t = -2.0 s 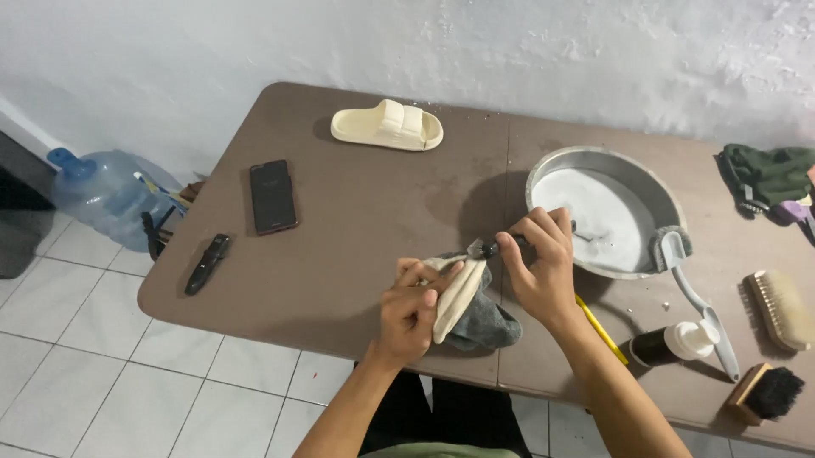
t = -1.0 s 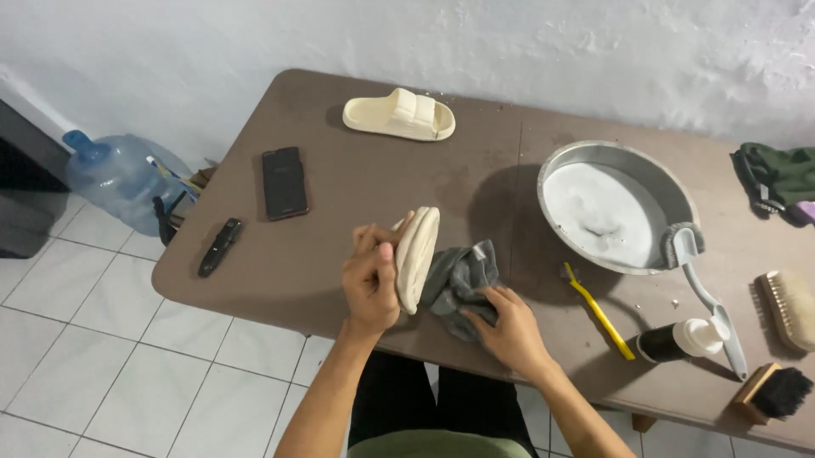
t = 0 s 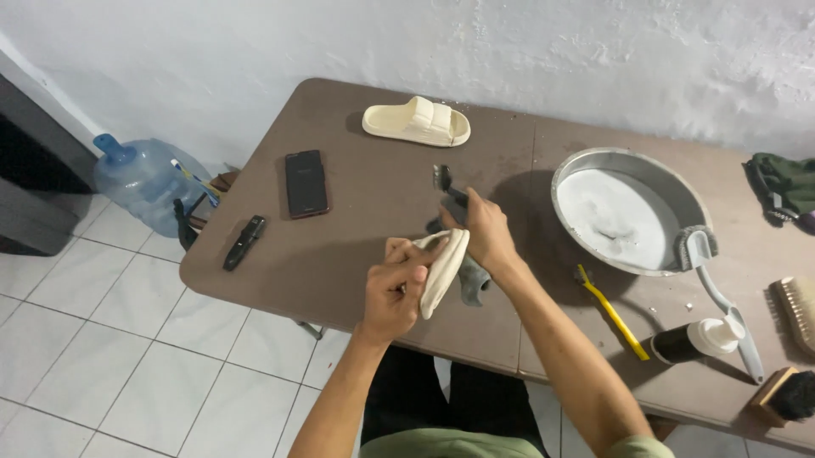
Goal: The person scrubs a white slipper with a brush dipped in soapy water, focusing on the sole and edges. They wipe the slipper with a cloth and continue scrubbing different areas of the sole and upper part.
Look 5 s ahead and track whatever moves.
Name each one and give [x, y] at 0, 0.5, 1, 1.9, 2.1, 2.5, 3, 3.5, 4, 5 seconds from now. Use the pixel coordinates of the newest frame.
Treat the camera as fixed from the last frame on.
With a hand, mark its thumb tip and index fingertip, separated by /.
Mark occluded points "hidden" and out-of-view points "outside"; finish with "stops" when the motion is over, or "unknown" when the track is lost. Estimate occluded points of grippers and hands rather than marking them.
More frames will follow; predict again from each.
cream slipper: [442, 270] [472, 260] [467, 257] [494, 251] [500, 253] [511, 250] [499, 253] [467, 265] [451, 265] [442, 253]
black long-handled brush: [451, 193] [639, 229] [628, 191] [586, 226] [613, 201] [586, 252] [598, 231] [567, 209] [539, 212] [533, 294]
gray cloth: [466, 261] [486, 285] [486, 285] [486, 285] [486, 285] [486, 285] [486, 285] [486, 285] [486, 285] [514, 253]
left hand: [426, 263]/[448, 261] [456, 243]/[475, 230] [453, 236]/[473, 223] [487, 243]/[494, 263] [494, 244]/[508, 219] [505, 246]/[515, 247] [490, 244]/[502, 255] [451, 242]/[468, 258] [429, 241]/[445, 270] [425, 229]/[436, 207]
right hand: [438, 213]/[459, 211] [647, 242]/[638, 228] [636, 198]/[635, 190] [525, 252]/[537, 235] [548, 222]/[563, 216] [522, 267]/[538, 262] [533, 255]/[544, 245] [520, 220]/[522, 211] [500, 219]/[500, 214] [506, 272]/[519, 289]

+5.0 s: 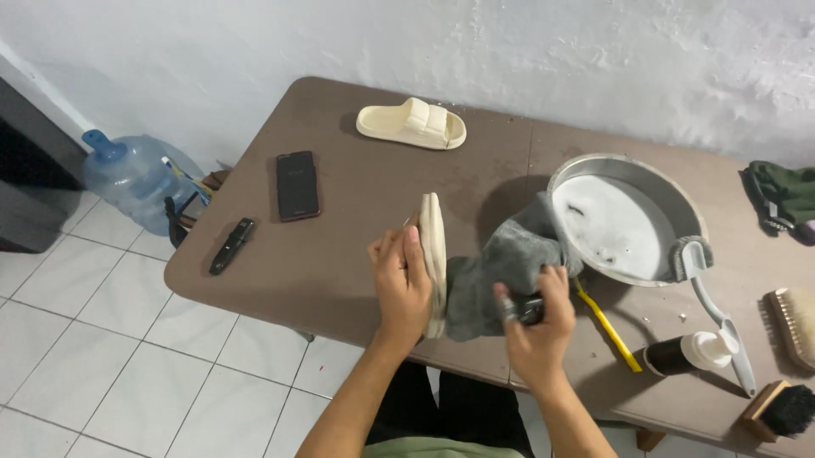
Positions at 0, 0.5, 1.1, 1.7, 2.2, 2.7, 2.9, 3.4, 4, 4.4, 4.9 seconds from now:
cream slipper: [433, 263] [444, 278] [435, 277] [452, 271] [458, 278] [460, 277] [463, 279] [464, 279] [456, 285] stops
black long-handled brush: [526, 308] [475, 178] [615, 216] [599, 201] [567, 204] [542, 247] [526, 268] [554, 243] [526, 270] [537, 248] [505, 289]
gray cloth: [507, 267] [463, 250] [489, 253] stops
left hand: [416, 239]/[428, 216] [430, 259]/[448, 239] [400, 248]/[439, 242] [441, 228]/[454, 250] [451, 237]/[456, 272] [454, 235]/[462, 263] [460, 238]/[464, 260] [472, 238]/[477, 248] [467, 231]/[481, 240] [461, 232]/[473, 236] [467, 230]/[477, 233]
right hand: [499, 285]/[512, 302] [461, 185]/[465, 187] [619, 224]/[619, 217] [577, 203]/[570, 190] [525, 211]/[519, 204] [506, 262]/[493, 266] [493, 282]/[479, 290] [526, 250]/[497, 259] [508, 276]/[492, 281] [511, 262]/[494, 267] [488, 297]/[465, 307]

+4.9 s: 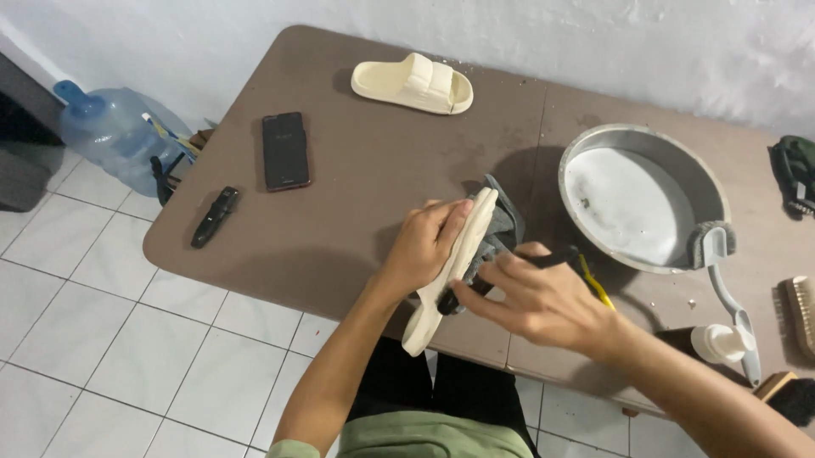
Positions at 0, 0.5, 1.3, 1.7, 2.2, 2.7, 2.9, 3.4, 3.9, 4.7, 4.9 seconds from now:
cream slipper: [451, 270] [447, 269] [439, 268] [401, 250] [438, 267] [432, 295] [428, 277] [433, 288] [442, 283] [444, 275] [445, 270]
black long-handled brush: [506, 277] [538, 237] [522, 223] [490, 237] [456, 265] [497, 181] [600, 172] [648, 194] [520, 202] [465, 284] [470, 287]
gray cloth: [498, 235] [498, 235] [498, 235] [457, 252] [427, 278] [477, 270] [483, 238] stops
left hand: [467, 210]/[477, 212] [454, 205]/[465, 227] [434, 204]/[447, 223] [368, 185]/[391, 210] [417, 212]/[432, 241] [419, 230]/[417, 274] [420, 214]/[444, 215] [423, 193]/[405, 233] [456, 200]/[449, 234] [445, 194]/[456, 203] [400, 233]/[394, 237]
right hand: [486, 285]/[461, 295] [503, 256]/[481, 254] [481, 245]/[466, 242] [471, 245]/[480, 235] [433, 244]/[437, 258] [483, 189]/[500, 182] [599, 178]/[602, 172] [655, 200]/[641, 193] [490, 212]/[489, 205] [444, 298]/[442, 292] [449, 301]/[445, 295]

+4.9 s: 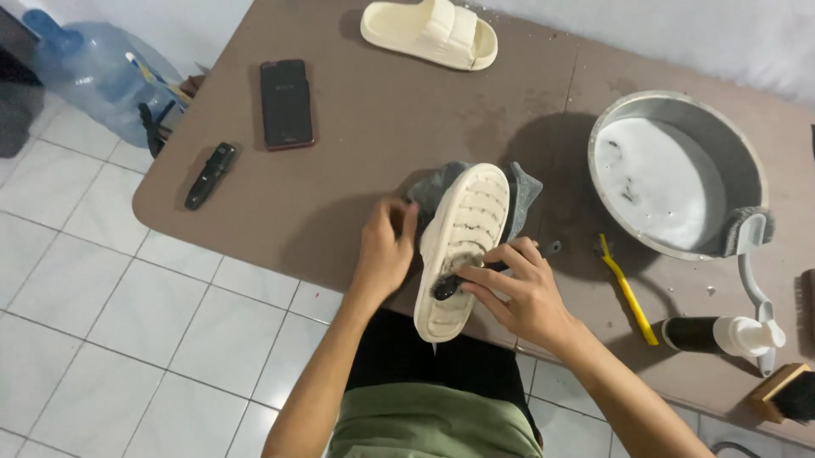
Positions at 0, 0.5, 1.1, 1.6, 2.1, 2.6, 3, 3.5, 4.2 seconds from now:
cream slipper: [462, 249] [485, 201] [465, 233] [465, 232] [466, 237] [467, 236] [465, 233] [465, 232] [441, 214]
black long-handled brush: [489, 268] [520, 256] [521, 227] [495, 231] [523, 212] [537, 189] [496, 225] [535, 187] [539, 205]
gray cloth: [514, 201] [514, 201] [514, 201] [514, 201] [514, 201] [514, 201] [514, 201] [514, 201] [501, 233]
left hand: [415, 207]/[407, 209] [442, 201]/[485, 195] [460, 197]/[479, 202] [455, 195]/[477, 198] [451, 201]/[474, 203] [465, 201]/[481, 197] [456, 196]/[469, 196] [456, 198]/[480, 193] [409, 188]/[443, 177]
right hand: [465, 282]/[462, 275] [488, 258]/[482, 246] [506, 231]/[496, 227] [478, 240]/[469, 238] [492, 222]/[484, 225] [500, 204]/[493, 204] [472, 242]/[463, 243] [496, 203]/[494, 196] [511, 213]/[544, 192]

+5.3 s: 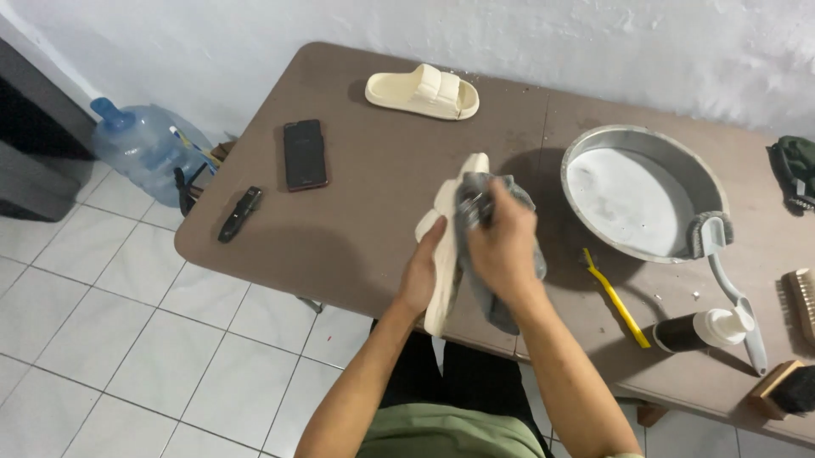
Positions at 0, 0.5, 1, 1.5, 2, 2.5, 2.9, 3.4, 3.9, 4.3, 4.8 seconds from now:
cream slipper: [447, 242] [404, 209] [435, 223] [457, 234] [460, 238] [450, 236] [442, 238] [444, 233] [455, 235] [460, 252] [459, 232]
black long-handled brush: [481, 210] [524, 229] [636, 196] [501, 216] [505, 203] [501, 203] [487, 207] [515, 199] [511, 196] [511, 207] [507, 204]
gray cloth: [499, 252] [480, 253] [490, 273] stops
left hand: [455, 227]/[468, 223] [366, 183]/[397, 166] [398, 193]/[449, 191] [413, 186]/[477, 199] [407, 229]/[468, 217] [407, 251]/[438, 213] [421, 213]/[439, 191] [394, 189]/[434, 183] [409, 185]/[451, 187] [405, 196]/[450, 195] [444, 181]/[462, 163]
right hand: [470, 210]/[478, 207] [516, 243]/[528, 223] [649, 201]/[640, 185] [515, 237]/[507, 216] [513, 228]/[510, 206] [510, 227]/[507, 205] [499, 235]/[491, 211] [497, 196]/[487, 180] [486, 194]/[476, 181] [488, 205]/[479, 192] [502, 204]/[496, 191]

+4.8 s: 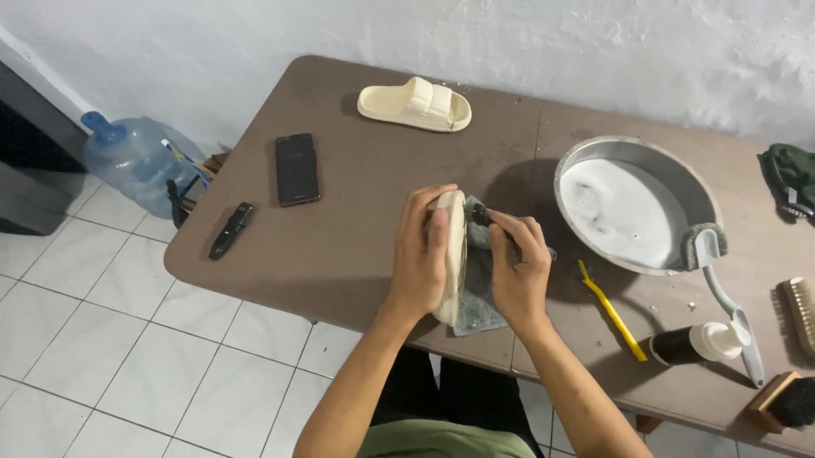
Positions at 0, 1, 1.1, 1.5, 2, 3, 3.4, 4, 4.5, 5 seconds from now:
cream slipper: [450, 257] [467, 277] [463, 276] [467, 278] [471, 282] [419, 265] [433, 288] [432, 286] [437, 281] [454, 285]
black long-handled brush: [499, 225] [524, 241] [521, 244] [528, 243] [531, 244] [520, 262] [471, 235] [458, 157] [621, 222] [617, 192]
gray cloth: [479, 282] [479, 282] [479, 282] [479, 282] [479, 282] [482, 271] [400, 199] [422, 185] [479, 267] [479, 267]
left hand: [434, 207]/[453, 186] [448, 233]/[476, 220] [442, 233]/[471, 217] [450, 238]/[477, 222] [454, 242]/[479, 227] [379, 216]/[419, 204] [438, 238]/[444, 197] [408, 252]/[454, 240] [415, 225]/[451, 222] [443, 229]/[474, 224]
right hand: [494, 225]/[488, 212] [505, 233]/[500, 221] [503, 238]/[500, 228] [510, 234]/[504, 222] [509, 238]/[500, 228] [512, 270]/[516, 262] [453, 212]/[455, 214] [454, 167]/[469, 162] [642, 236]/[620, 215] [617, 192]/[613, 180]

